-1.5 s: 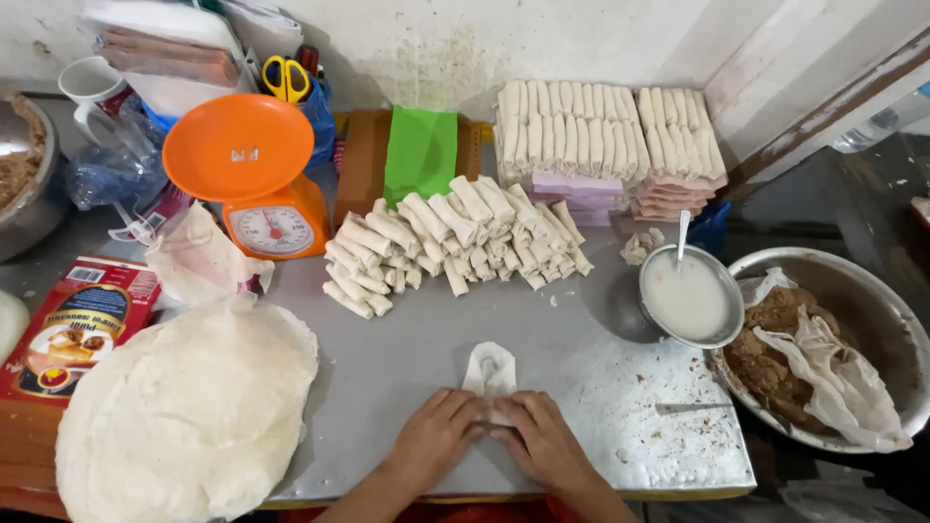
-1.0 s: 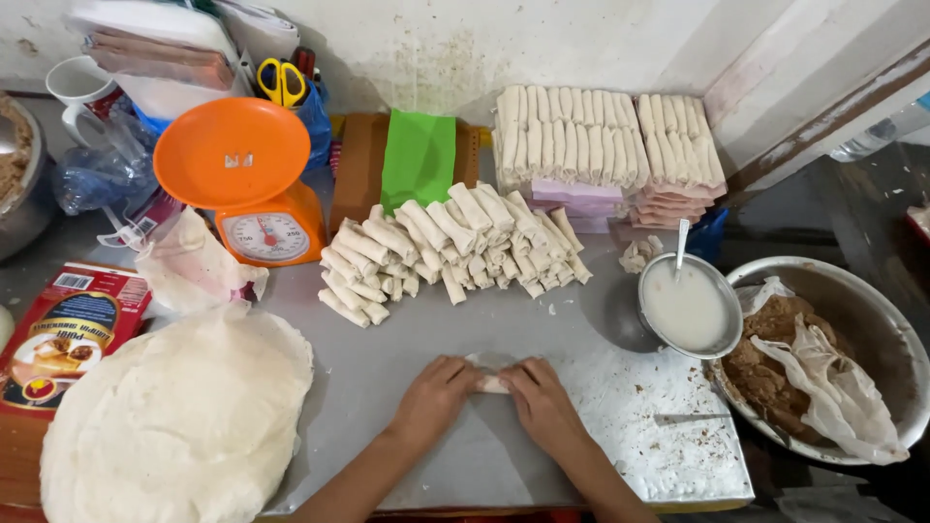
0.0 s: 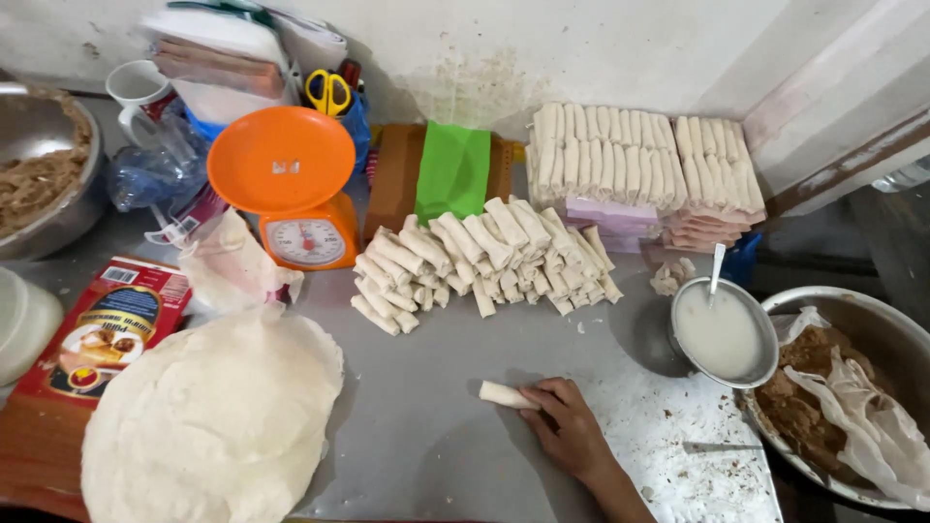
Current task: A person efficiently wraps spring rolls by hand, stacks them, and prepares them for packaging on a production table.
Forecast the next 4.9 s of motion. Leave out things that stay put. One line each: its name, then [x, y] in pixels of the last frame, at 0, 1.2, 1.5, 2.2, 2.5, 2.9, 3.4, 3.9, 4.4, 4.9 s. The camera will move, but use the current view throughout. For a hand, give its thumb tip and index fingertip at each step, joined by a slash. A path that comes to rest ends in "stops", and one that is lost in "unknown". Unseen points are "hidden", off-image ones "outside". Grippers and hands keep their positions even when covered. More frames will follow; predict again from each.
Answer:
orange plastic sheet: [439, 186] [443, 154] [450, 139] [403, 379] [487, 418] [497, 403] stops
green plastic sheet: [453, 171] [464, 156] [482, 154] [467, 177] stops
spring roll: [509, 395] [510, 391] [510, 391] [601, 355] [554, 373] [458, 389] [458, 476] [457, 482] [456, 489] [455, 496]
spring roll: [375, 315] [375, 315] [375, 315] [375, 315] [375, 315] [380, 324] [446, 451] [471, 465] [456, 450] [450, 454]
left hand: [633, 397]/[624, 400] [389, 185]/[377, 166] [394, 167]/[401, 165] [271, 405]/[271, 384] [397, 425]/[386, 396] [374, 334]/[359, 306] [443, 461]/[451, 431] [469, 479]/[473, 441] [467, 448]/[468, 436] [445, 464]/[453, 436]
right hand: [524, 411]/[522, 386] [523, 406]/[518, 383] [523, 406]/[519, 383] [612, 380]/[618, 359] [577, 397]/[577, 379] [474, 400]/[469, 383] [483, 473]/[466, 453] [495, 475]/[486, 452] [488, 468]/[477, 457] [480, 501]/[474, 496]

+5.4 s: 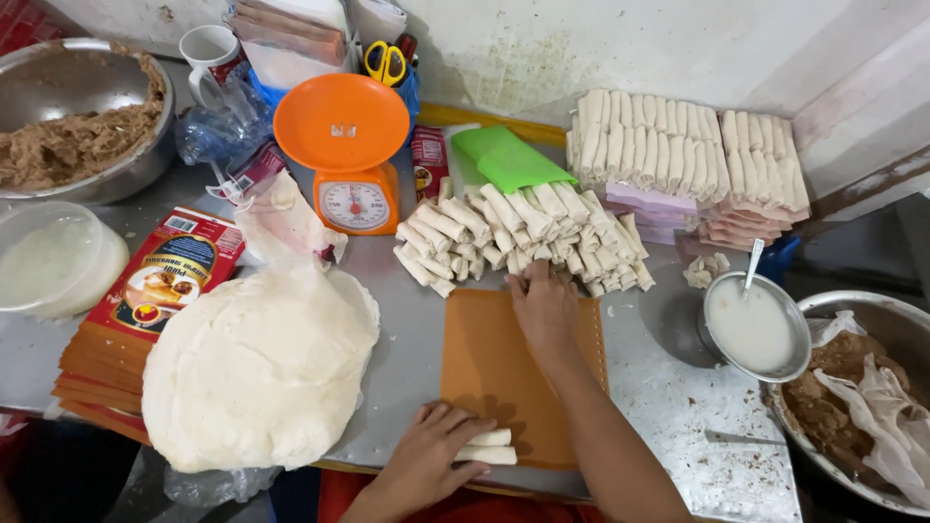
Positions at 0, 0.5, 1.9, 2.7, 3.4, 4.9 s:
spring roll: [485, 455] [476, 463] [517, 425] stops
spring roll: [484, 437] [479, 443] [497, 412] [513, 412] stops
spring roll: hidden hidden [513, 400] [517, 406] [532, 400] [532, 400]
spring roll: hidden hidden [512, 385] [518, 390] [532, 386] [532, 386]
spring roll: hidden hidden [414, 261] [414, 261] [407, 267] [499, 369]
left hand: [490, 465]/[495, 423] [491, 470]/[492, 426] [510, 468]/[504, 396] [522, 480]/[512, 378] [416, 285]/[397, 262] [513, 394]/[511, 370]
right hand: [511, 280]/[529, 283] [505, 289]/[528, 280] [518, 295]/[512, 284] [492, 254]/[514, 231] [536, 387]/[517, 374] [579, 296]/[571, 284]

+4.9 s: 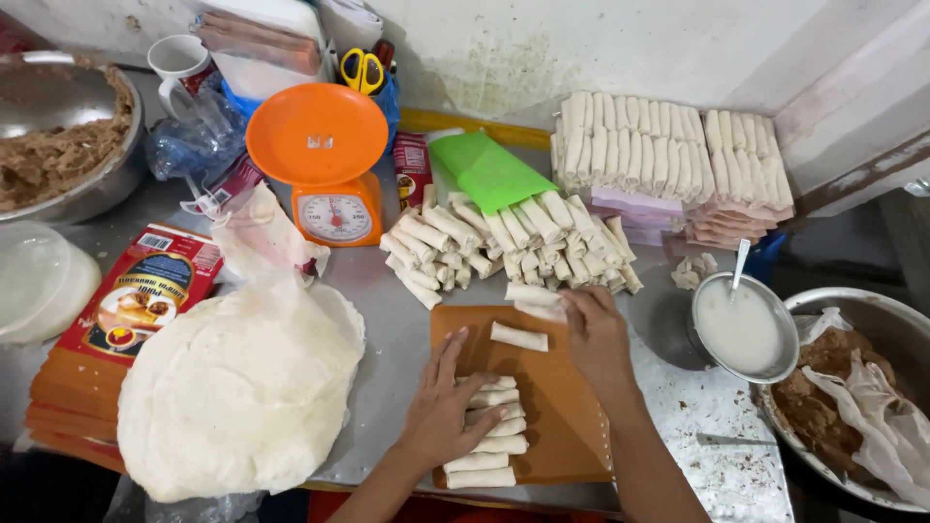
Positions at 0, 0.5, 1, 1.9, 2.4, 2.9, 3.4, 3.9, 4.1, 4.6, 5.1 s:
orange plastic sheet: [517, 392] [517, 392] [517, 392] [517, 392] [517, 392] [522, 391] [466, 390] [477, 397] stops
spring roll: [519, 337] [519, 337] [508, 346] [490, 370] [488, 371] [471, 374] stops
spring roll: [532, 295] [546, 313] [579, 326] [554, 416] [529, 326] [486, 356] [438, 353] stops
loosely wrapped spring roll: [541, 311] [557, 338] [587, 341] [551, 389] [551, 389] [548, 413] [478, 405] [577, 383] [597, 400] stops
left hand: [502, 409]/[500, 384] [508, 382]/[492, 327] [491, 346]/[502, 338] [504, 410]/[487, 356] [508, 414]/[490, 371] [519, 417]/[493, 344] [463, 400]/[445, 342] [574, 387]/[569, 361] [591, 396]/[577, 386] [543, 399]/[580, 385] [560, 397]/[580, 389]
right hand: [567, 306]/[559, 293] [576, 321]/[568, 314] [606, 330]/[601, 319] [573, 435]/[572, 425] [550, 345]/[543, 320] [565, 409]/[546, 391] [499, 396]/[487, 385] [615, 396]/[608, 366] [623, 395]/[624, 367] [632, 372]/[643, 324] [605, 401]/[609, 352]

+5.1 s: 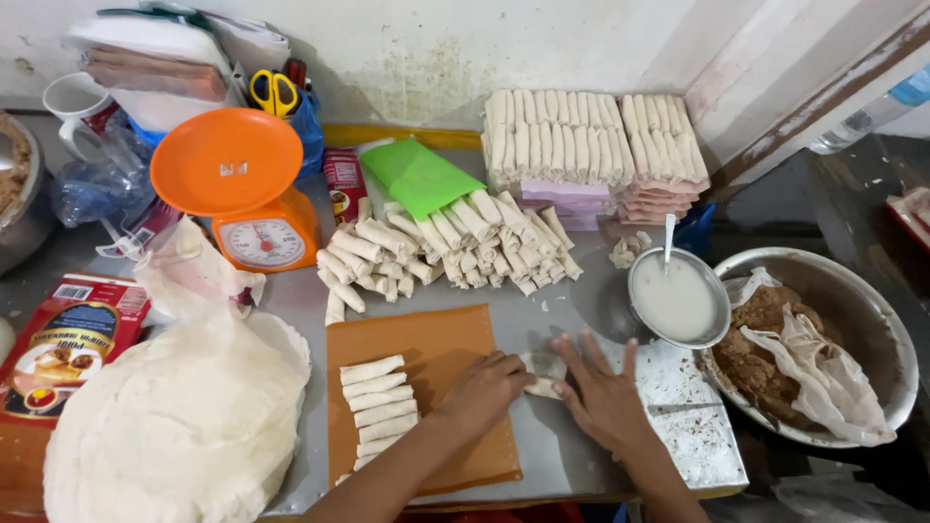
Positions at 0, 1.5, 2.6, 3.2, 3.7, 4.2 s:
spring roll: [381, 398] [381, 398] [381, 398] [381, 398] [388, 400] [403, 396]
spring roll: [375, 385] [375, 385] [375, 385] [351, 393] [395, 385] [398, 384]
spring roll: [372, 369] [372, 369] [372, 369] [377, 378] [402, 371] [395, 371]
loosely wrapped spring roll: [542, 385] [395, 337] [383, 362] [377, 365] [399, 358] [392, 358]
spring roll: hidden hidden [358, 245] [382, 336] [400, 327] [382, 331]
left hand: [515, 390]/[534, 379] [398, 395]/[387, 361] [404, 377]/[385, 339] [366, 369]/[346, 322] [347, 373]/[338, 329] [313, 424]/[314, 367]
right hand: [555, 387]/[554, 339] [418, 341]/[410, 327] [372, 266]/[366, 236] [419, 344]/[426, 311] [450, 337]/[444, 300] [481, 370]/[469, 327]

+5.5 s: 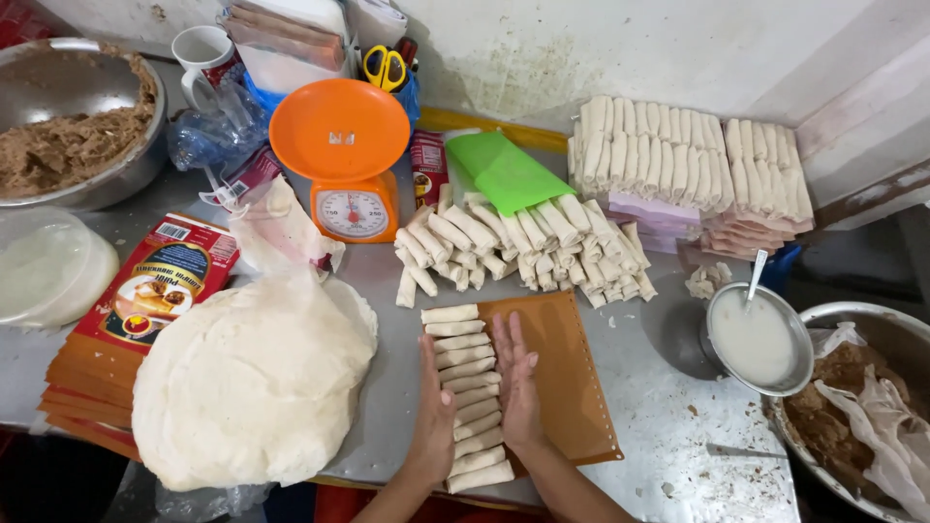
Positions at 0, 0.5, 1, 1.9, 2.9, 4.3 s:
left hand: [445, 390]/[421, 337] [438, 346]/[414, 301] [400, 367]/[394, 325] [421, 433]/[411, 367] [434, 424]/[397, 367] [472, 448]/[473, 437]
right hand: [533, 356]/[513, 313] [516, 339]/[495, 302] [517, 366]/[512, 332] [519, 410]/[504, 381] [513, 398]/[506, 359] [621, 376]/[582, 344]

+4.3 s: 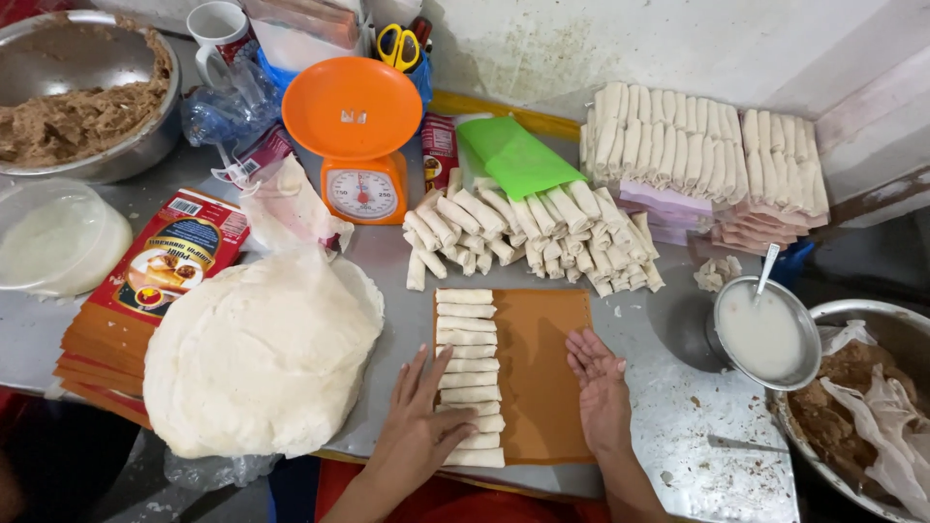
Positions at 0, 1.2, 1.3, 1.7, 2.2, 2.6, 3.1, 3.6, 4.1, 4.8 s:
left hand: [475, 427]/[476, 416] [456, 341]/[461, 337] [457, 340]/[460, 335] [458, 346]/[462, 341] [465, 459]/[464, 449] [466, 426]/[466, 415] [462, 396]/[461, 388] [458, 359]/[458, 356] [449, 326]/[448, 315] [414, 259]/[406, 230]
right hand: [626, 362]/[587, 331] [639, 365]/[595, 335] [637, 365]/[595, 335] [635, 365]/[594, 335] [631, 363]/[591, 332] [630, 364]/[591, 333] [629, 366]/[591, 335] [630, 366]/[592, 335] [580, 343]/[567, 320] [493, 270]/[504, 259]

